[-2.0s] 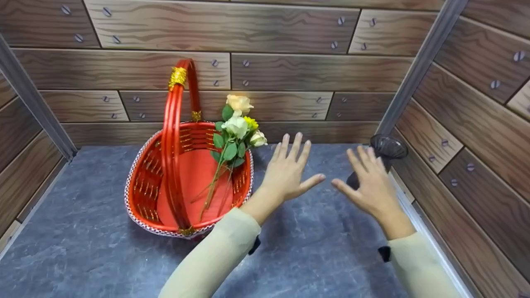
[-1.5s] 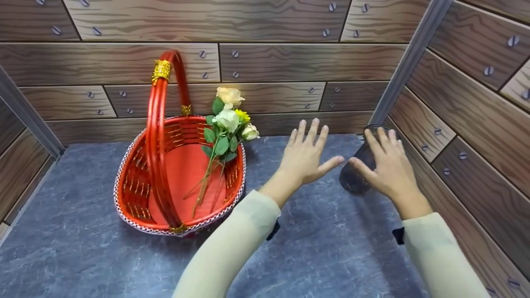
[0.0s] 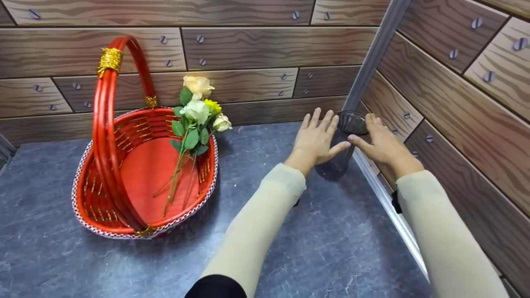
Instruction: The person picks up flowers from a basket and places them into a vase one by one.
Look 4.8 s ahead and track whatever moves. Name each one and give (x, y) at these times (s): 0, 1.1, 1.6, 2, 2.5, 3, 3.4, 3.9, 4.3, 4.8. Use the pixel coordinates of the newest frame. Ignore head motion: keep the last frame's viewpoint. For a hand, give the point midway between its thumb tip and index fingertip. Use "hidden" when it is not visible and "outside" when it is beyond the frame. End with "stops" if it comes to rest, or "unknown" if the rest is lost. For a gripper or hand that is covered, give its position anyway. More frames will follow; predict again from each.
dark glass vase: (340, 151) (330, 151) (323, 153) (315, 155) (307, 157) (299, 158) (291, 161) (284, 161) (280, 162) (279, 163)
left hand: (348, 134) (340, 128) (332, 130) (325, 132) (315, 133) (306, 135) (298, 137) (289, 138) stops
right hand: (364, 130) (356, 132) (348, 134) (341, 135) (331, 136) unknown

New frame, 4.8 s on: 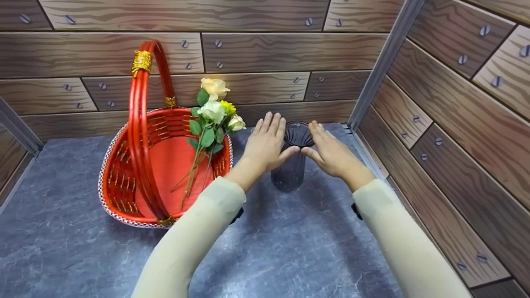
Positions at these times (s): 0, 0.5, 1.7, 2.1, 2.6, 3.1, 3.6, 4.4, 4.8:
left hand: (298, 137) (295, 115) (159, 87) (128, 104) (135, 135) (150, 150) (146, 161) (148, 167) (148, 166)

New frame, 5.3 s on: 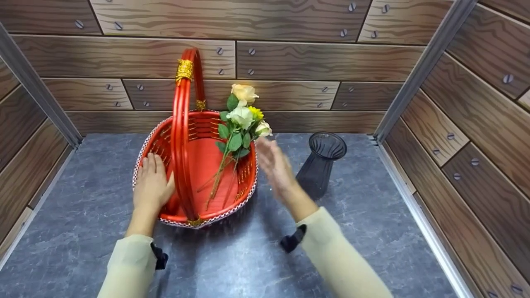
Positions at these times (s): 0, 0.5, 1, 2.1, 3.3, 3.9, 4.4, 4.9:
right hand: (275, 143) (250, 159) (248, 159) (245, 158) (236, 160) (229, 161) stops

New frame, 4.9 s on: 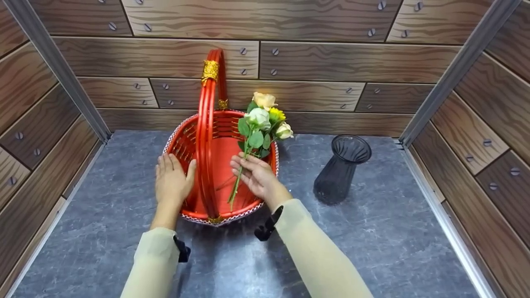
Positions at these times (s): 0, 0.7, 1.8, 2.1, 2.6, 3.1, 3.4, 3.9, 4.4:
white rose: (251, 141) (277, 120) (347, 95) (365, 88) (396, 84) (405, 82) (399, 81) (385, 83) (366, 92)
right hand: (249, 160) (276, 144) (338, 122) (353, 116) (379, 109) (386, 108) (379, 110) (368, 116) (356, 124)

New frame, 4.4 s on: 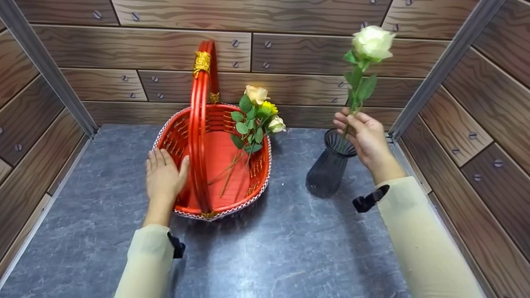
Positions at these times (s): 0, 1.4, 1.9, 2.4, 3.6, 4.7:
white rose: (359, 85) (337, 105) (342, 125) stops
right hand: (349, 118) (347, 133) (349, 135) (329, 133) (276, 144) (264, 153)

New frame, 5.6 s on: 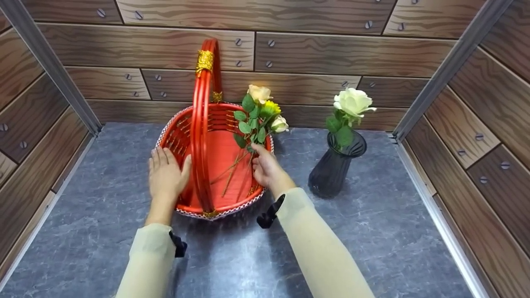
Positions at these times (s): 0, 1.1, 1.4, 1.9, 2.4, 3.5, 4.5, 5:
yellow sunflower: (266, 122) (262, 130) (262, 130) (264, 118) (264, 122) (305, 97) (386, 81) (396, 86)
right hand: (263, 152) (255, 150) (254, 150) (253, 150) (257, 150) (304, 131) (359, 125) (375, 121)

